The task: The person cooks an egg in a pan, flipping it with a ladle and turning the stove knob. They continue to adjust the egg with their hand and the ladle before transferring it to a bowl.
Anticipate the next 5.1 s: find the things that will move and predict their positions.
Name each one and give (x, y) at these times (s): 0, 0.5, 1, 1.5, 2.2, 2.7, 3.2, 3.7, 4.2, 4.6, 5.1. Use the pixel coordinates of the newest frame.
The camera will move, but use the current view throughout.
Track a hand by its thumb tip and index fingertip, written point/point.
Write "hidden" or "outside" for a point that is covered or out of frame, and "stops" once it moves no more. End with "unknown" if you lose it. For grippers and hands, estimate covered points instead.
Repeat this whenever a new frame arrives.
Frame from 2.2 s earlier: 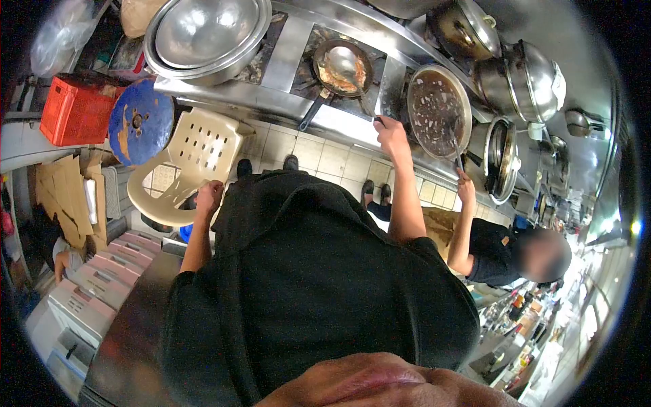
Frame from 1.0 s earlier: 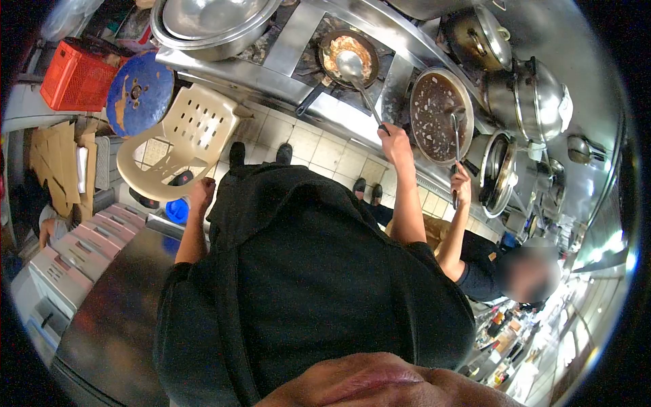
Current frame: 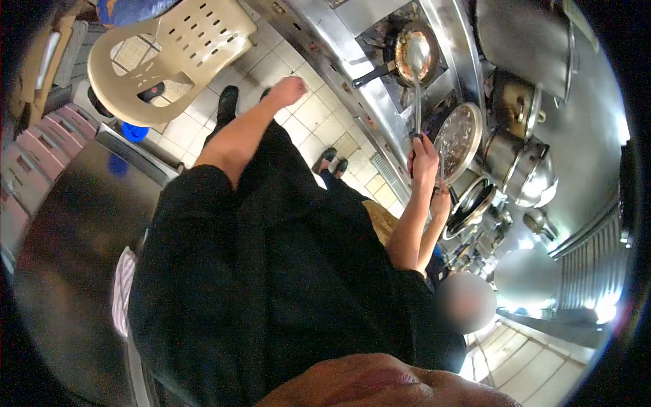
long metal ladle with black handle: (418, 97) (416, 85) (415, 86) (413, 87) (415, 91) (419, 98) (423, 91) (432, 95) (435, 91) (426, 91) (425, 90)
left hand: (305, 90)/(302, 89) (353, 94)/(343, 89) (354, 95)/(352, 94) (353, 92)/(343, 93) (348, 97)/(341, 94) (238, 109)/(229, 102) (198, 120)/(189, 112) (130, 127)/(134, 126) (114, 95)/(115, 102) stops
right hand: (417, 139)/(419, 133) (406, 125)/(410, 120) (403, 126)/(409, 121) (402, 126)/(405, 121) (407, 134)/(411, 126) (413, 135)/(417, 128) (417, 123)/(418, 115) (430, 126)/(430, 116) (431, 126)/(435, 118) (422, 129)/(424, 120) (420, 128)/(423, 117)

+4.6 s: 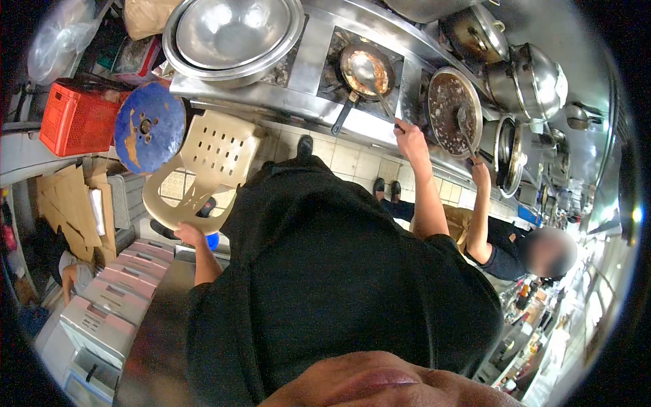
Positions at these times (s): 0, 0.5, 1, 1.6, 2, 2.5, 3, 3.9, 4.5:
right hand: (399, 129)/(397, 120) (396, 129)/(395, 119) (395, 129)/(395, 117) (395, 131)/(394, 118) (395, 131)/(395, 118) (395, 131)/(394, 118) (395, 131)/(394, 118) (399, 118)/(399, 109) (399, 115)/(396, 105)

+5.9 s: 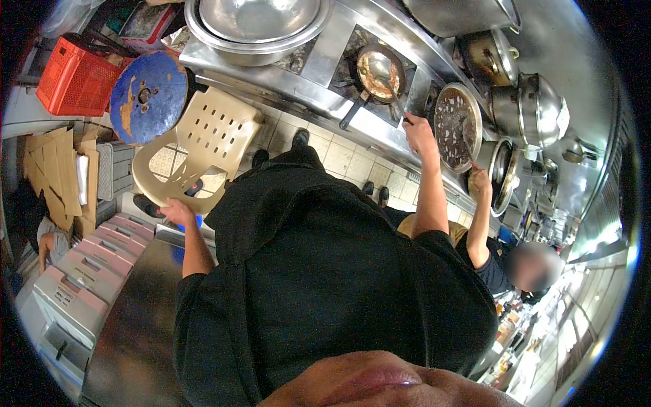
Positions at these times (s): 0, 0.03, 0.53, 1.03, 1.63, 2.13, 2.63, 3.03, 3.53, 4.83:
long metal ladle with black handle: (395, 97) (395, 97) (399, 96) (389, 96) (388, 96) (389, 98) (391, 98) (394, 97) (408, 100) (400, 97)
left hand: (167, 196)/(168, 205) (167, 196)/(168, 205) (167, 195)/(167, 205) (168, 196)/(168, 205) (167, 197)/(166, 206) (169, 195)/(165, 205) (267, 124)/(262, 114) (361, 69)/(358, 61) (358, 67)/(355, 65) (357, 67)/(354, 65)
right hand: (405, 123)/(406, 113) (405, 123)/(406, 113) (410, 123)/(412, 114) (401, 126)/(403, 116) (399, 128)/(402, 117) (399, 128)/(401, 118) (398, 130)/(401, 120) (401, 129)/(401, 118) (417, 132)/(417, 123) (411, 131)/(409, 120)

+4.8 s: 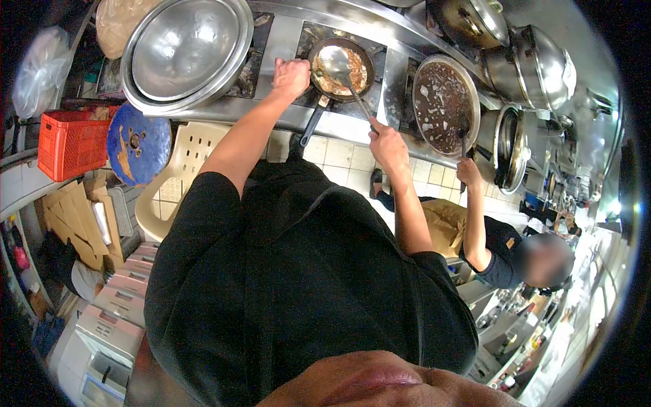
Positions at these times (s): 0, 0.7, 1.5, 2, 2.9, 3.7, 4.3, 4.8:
long metal ladle with black handle: (357, 97) (362, 101) (362, 109) (369, 109) (356, 105) (353, 108) (356, 111) (359, 108)
left hand: (308, 72)/(305, 72) (309, 70)/(305, 69) (308, 65)/(309, 67) (305, 69)/(306, 70) (239, 162)/(239, 158) (206, 216)/(204, 211) (205, 216)/(203, 210) (206, 209)/(204, 203)
right hand: (376, 133)/(374, 120) (380, 144)/(380, 129) (383, 152)/(381, 136) (391, 147)/(393, 133) (377, 146)/(374, 131) (370, 148)/(369, 133) (370, 149)/(370, 140) (374, 138)/(374, 124)

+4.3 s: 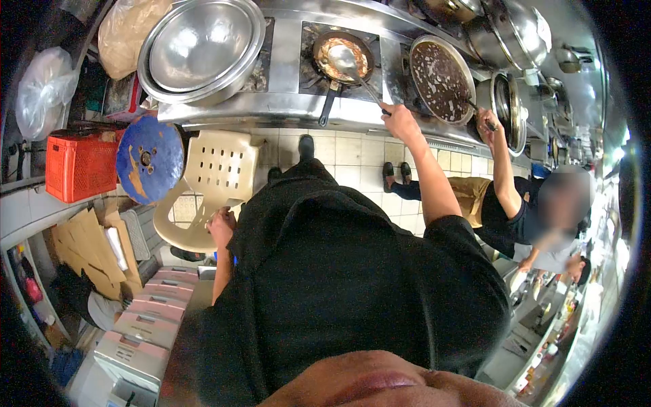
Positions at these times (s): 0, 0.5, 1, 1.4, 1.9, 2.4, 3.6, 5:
long metal ladle with black handle: (366, 86) (369, 83) (372, 84) (372, 81) (370, 80) (369, 80) (377, 75) (371, 92)
left hand: (230, 215)/(227, 209) (230, 205)/(227, 200) (233, 199)/(230, 193) (233, 193)/(230, 188) (233, 194)/(231, 190) (233, 191)/(232, 186) (230, 192)/(229, 187) (235, 197)/(232, 193)
right hand: (386, 118)/(383, 112) (387, 107)/(385, 96) (390, 108)/(386, 101) (388, 107)/(385, 99) (388, 106)/(384, 99) (389, 107)/(384, 100) (392, 102)/(393, 90) (385, 118)/(383, 111)

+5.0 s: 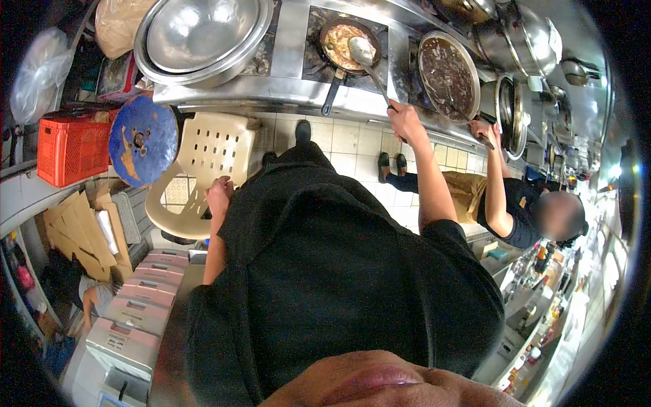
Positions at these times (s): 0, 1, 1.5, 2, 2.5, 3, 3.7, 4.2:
long metal ladle with black handle: (377, 83) (383, 79) (396, 79) (387, 73) (389, 71) (384, 73) (391, 72) (392, 75)
left hand: (230, 183)/(227, 179) (296, 83)/(292, 78) (321, 42)/(320, 39) (322, 27)/(321, 29) (322, 34)/(322, 35) (323, 35)/(323, 36) (321, 37)/(323, 37) (318, 37)/(318, 39)
right hand: (391, 111)/(389, 104) (401, 109)/(399, 100) (422, 114)/(418, 100) (420, 104)/(417, 92) (421, 103)/(417, 90) (413, 103)/(408, 91) (423, 103)/(418, 91) (419, 106)/(417, 95)

